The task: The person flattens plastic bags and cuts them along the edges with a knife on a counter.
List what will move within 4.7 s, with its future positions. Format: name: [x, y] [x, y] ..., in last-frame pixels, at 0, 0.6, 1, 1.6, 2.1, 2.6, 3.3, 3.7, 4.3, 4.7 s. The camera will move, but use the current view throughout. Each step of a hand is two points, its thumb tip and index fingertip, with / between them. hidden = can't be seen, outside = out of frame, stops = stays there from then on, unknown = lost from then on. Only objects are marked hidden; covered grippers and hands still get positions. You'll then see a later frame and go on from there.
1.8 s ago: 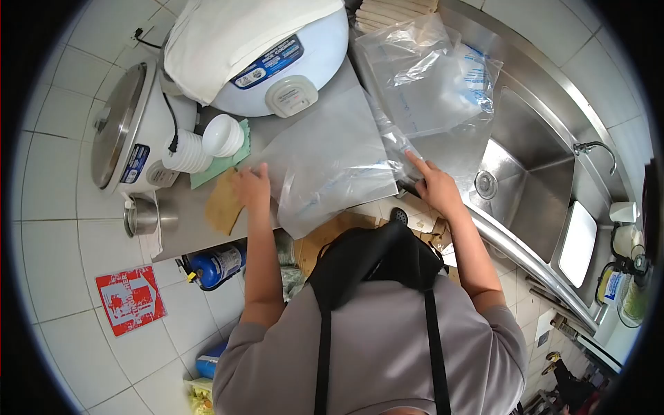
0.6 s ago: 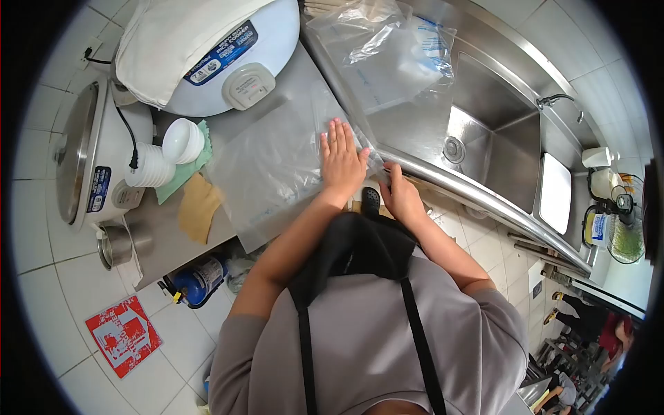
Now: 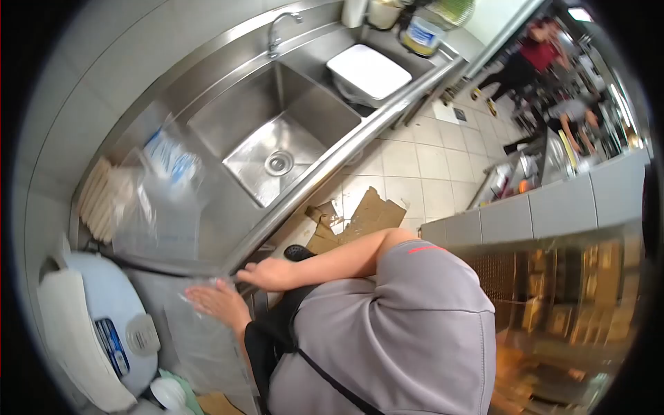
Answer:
knife with dark brown handle: [234, 278] [239, 272] [240, 277] [223, 282] [220, 279] [206, 278] [171, 260] [167, 251] [186, 247] [183, 247]
clear plastic bag: [202, 337] [196, 337] [202, 346] [202, 346] [205, 345] [205, 344] [203, 346] [200, 345] stops
left hand: [218, 279]/[191, 285] [226, 282]/[194, 285] [229, 284]/[223, 285] [228, 287]/[224, 287] [226, 287]/[223, 287] [225, 287]/[222, 287] [223, 287]/[222, 288] [223, 287]/[223, 288] [211, 295]/[209, 302] [197, 310]/[196, 313]
right hand: [258, 283]/[247, 276] [257, 278]/[245, 272] [256, 279]/[244, 271] [236, 277]/[227, 275] [235, 276]/[226, 273] [220, 278]/[210, 273] [170, 273]/[164, 274] [170, 254]/[162, 256] [190, 253]/[182, 253] [188, 253]/[178, 254]

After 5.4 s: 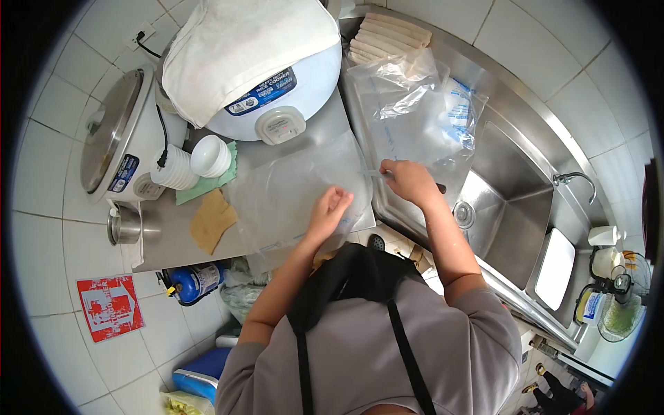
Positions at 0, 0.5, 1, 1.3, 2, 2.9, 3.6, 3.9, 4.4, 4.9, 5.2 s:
knife with dark brown handle: [388, 175] [365, 145] [386, 123] [340, 140] [397, 163] [379, 194] [385, 237] [380, 225] [386, 219] [388, 222] [385, 214]
clear plastic bag: [299, 197] [296, 198] [297, 201] [298, 203] [311, 213] [298, 194] [301, 192] stops
left hand: [349, 195]/[346, 194] [368, 180]/[345, 156] [371, 181]/[351, 156] [268, 222]/[251, 211] [252, 193]/[248, 191] [328, 187]/[320, 172] [354, 218]/[352, 217] [366, 201]/[358, 181] [380, 208]/[363, 178] [380, 226]/[374, 213] [378, 213]/[373, 209]
right hand: [390, 178]/[387, 171] [362, 152]/[360, 140] [380, 128]/[382, 117] [336, 145]/[336, 139] [383, 172]/[387, 162] [373, 196]/[377, 191] [392, 252]/[392, 232] [381, 234]/[387, 217] [394, 226]/[392, 208] stops

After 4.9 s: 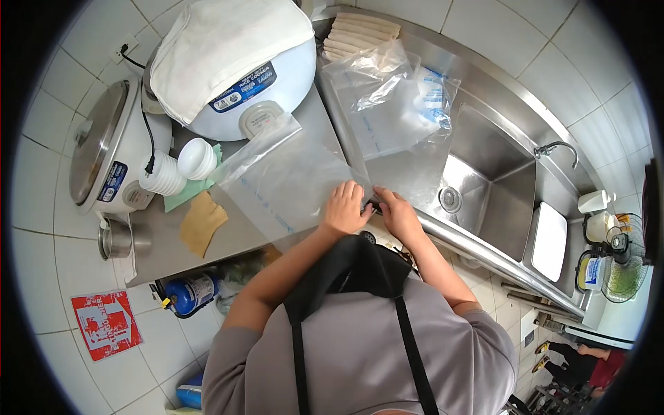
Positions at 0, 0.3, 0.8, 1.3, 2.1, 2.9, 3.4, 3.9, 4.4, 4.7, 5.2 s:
knife with dark brown handle: [375, 202] [372, 196] [351, 160] [359, 177] [334, 142] [331, 147] [408, 57] [434, 69] [432, 119] [437, 114] [489, 94]
clear plastic bag: [287, 182] [285, 179] [283, 179] [294, 183] [294, 187] [304, 189] [375, 97] [372, 101] [371, 86] stops
clear plastic bag: hidden hidden hidden hidden hidden hidden hidden hidden hidden [431, 136] [461, 91]
left hand: [368, 207]/[360, 195] [364, 196]/[359, 192] [358, 188]/[352, 188] [368, 221]/[360, 218] [344, 172]/[322, 153] [267, 179]/[241, 180] [385, 118]/[372, 95] [373, 106]/[366, 91] [410, 134]/[407, 115] [432, 137]/[430, 122] [418, 133]/[415, 116]
right hand: [383, 205]/[378, 189] [380, 202]/[379, 188] [351, 163]/[348, 152] [364, 184]/[360, 169] [337, 144]/[333, 134] [316, 147]/[320, 138] [395, 56]/[398, 55] [419, 58]/[423, 54] [429, 121]/[432, 120] [430, 115]/[431, 113] [500, 68]/[495, 69]

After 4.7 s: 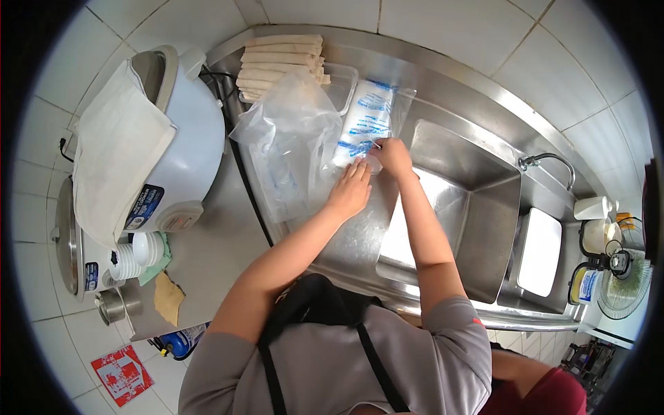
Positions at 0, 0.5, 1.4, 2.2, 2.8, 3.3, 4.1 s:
knife with dark brown handle: [380, 148] [431, 146] [324, 180] [249, 237] [261, 245] [284, 253] [308, 255]
clear plastic bag: [371, 182] [399, 127] [224, 263] [199, 278] [196, 275] [204, 275] [218, 269]
left hand: [371, 187]/[368, 166] [357, 177]/[352, 156] [177, 245]/[199, 247] [186, 243]/[181, 231] [247, 272]/[236, 266] [263, 272]/[254, 267] [278, 263]/[279, 260]
right hand: [370, 152]/[373, 147] [452, 95]/[442, 99] [287, 184]/[295, 178] [230, 248]/[244, 245] [237, 245]/[252, 250] [259, 253]/[272, 259] [283, 258]/[294, 257]

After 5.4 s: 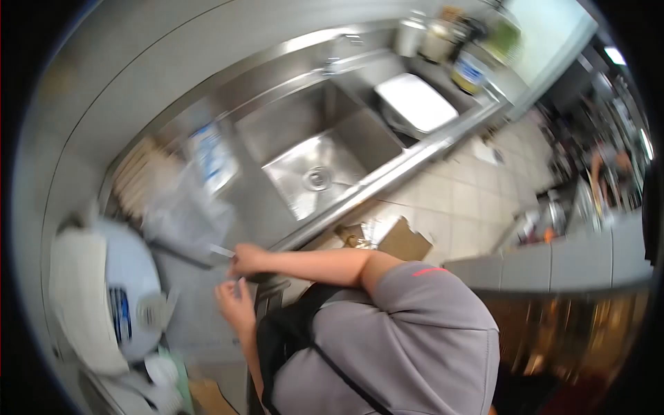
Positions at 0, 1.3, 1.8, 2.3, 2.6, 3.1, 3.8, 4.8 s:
left hand: [242, 282]/[234, 287] [230, 266]/[230, 268] [227, 265]/[231, 270] [224, 267]/[228, 270] [225, 266]/[230, 270] [235, 265]/[225, 263] [228, 268]/[223, 263] [242, 299]/[228, 295]
right hand: [231, 276]/[237, 268] [234, 260]/[236, 260] [234, 259]/[234, 259] [236, 261]/[236, 257] [236, 261]/[229, 250] [234, 262]/[227, 252] [233, 264]/[229, 252] [222, 261]/[221, 258]

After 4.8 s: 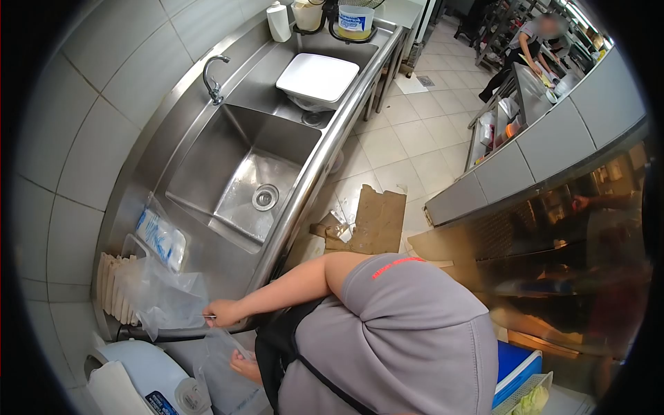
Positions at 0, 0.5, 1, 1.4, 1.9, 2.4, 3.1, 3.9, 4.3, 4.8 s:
knife with dark brown handle: [212, 316] [231, 314] [237, 312] [233, 342] [235, 352] [257, 356] [247, 351] [242, 356] [244, 354] [256, 347]
clear plastic bag: [226, 373] [241, 379] [247, 377] [239, 414] [247, 412] [247, 414] [248, 414] [246, 414] [246, 412] [246, 405]
left hand: [251, 348]/[238, 351] [247, 408]/outside [242, 409]/[241, 413] outside [247, 375]/[246, 380] [250, 373]/[248, 374] [246, 365]/[244, 368] [249, 365]/[244, 371] [247, 361]/[247, 367] [243, 355]/[228, 370]
right hand: [215, 326]/[213, 324] [234, 321]/[237, 317] [237, 322]/[236, 322] [233, 350]/[232, 348] [241, 356]/[230, 352] [259, 351]/[249, 349] [253, 346]/[241, 348] [249, 350]/[235, 354] [252, 347]/[237, 350] [262, 346]/[251, 342]

